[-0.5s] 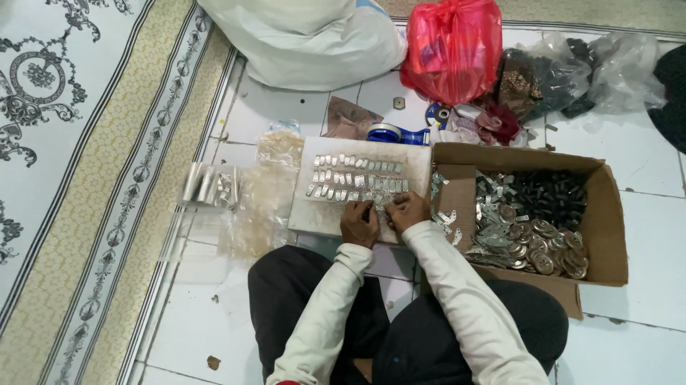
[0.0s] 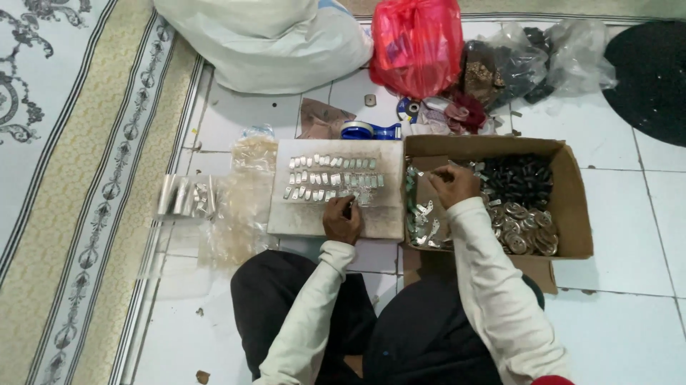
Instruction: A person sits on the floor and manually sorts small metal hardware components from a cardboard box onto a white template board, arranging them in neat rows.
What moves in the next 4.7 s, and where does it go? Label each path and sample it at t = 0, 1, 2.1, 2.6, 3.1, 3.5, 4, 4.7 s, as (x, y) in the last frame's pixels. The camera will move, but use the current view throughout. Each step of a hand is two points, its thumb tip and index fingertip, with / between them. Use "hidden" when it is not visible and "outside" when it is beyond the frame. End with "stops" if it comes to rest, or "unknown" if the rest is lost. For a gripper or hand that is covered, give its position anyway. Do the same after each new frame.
small silver metal plate: hidden (418, 193) (375, 197) (374, 198) (380, 199) stops
left hand: (354, 203)/(353, 200) (412, 195)/(419, 187) (377, 207)/(371, 208) (375, 208)/(371, 210) (306, 229)/(307, 233) (251, 227)/(247, 222) (244, 226)/(240, 223) (238, 223)/(234, 222)
right hand: (431, 176)/(434, 172) (419, 195)/(417, 197) (380, 195)/(381, 189) (380, 191)/(383, 181) (362, 195)/(364, 192) (271, 220)/(270, 213) (247, 207)/(256, 188) (230, 209)/(242, 203)

